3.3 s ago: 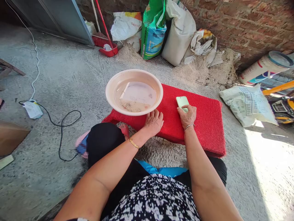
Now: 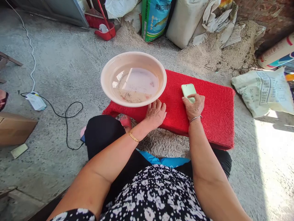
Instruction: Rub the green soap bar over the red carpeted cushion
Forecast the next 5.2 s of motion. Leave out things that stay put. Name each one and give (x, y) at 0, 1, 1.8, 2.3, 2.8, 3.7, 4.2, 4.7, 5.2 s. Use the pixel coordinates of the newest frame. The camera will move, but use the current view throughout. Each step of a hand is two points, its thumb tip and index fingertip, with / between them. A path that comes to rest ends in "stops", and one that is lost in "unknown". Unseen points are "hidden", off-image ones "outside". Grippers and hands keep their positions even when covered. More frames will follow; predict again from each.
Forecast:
light green soap bar: (189, 93) (188, 93) (187, 93) (186, 94) (183, 95) (181, 95) (183, 94) (188, 93) (192, 94)
left hand: (165, 112)/(163, 103) (164, 112)/(163, 103) (171, 112)/(169, 102) (171, 112)/(169, 102) (171, 113)/(174, 103) (171, 113)/(175, 102) (172, 113)/(173, 106) stops
right hand: (184, 97)/(188, 98) (181, 98)/(186, 98) (183, 98)/(187, 97) (181, 100)/(186, 99) (178, 101)/(182, 100) (176, 102)/(179, 101) (180, 99)/(183, 99) (181, 99)/(185, 99) (185, 98)/(189, 98)

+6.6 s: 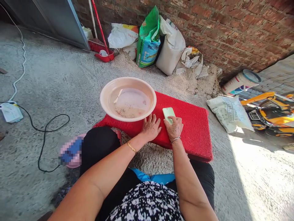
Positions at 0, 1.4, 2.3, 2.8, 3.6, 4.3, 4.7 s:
light green soap bar: (170, 115) (192, 121) (170, 118) (186, 121) (182, 122) stops
right hand: (166, 119)/(169, 118) (184, 122)/(189, 122) (167, 122)/(170, 121) (180, 124)/(183, 124) (177, 124)/(181, 124) stops

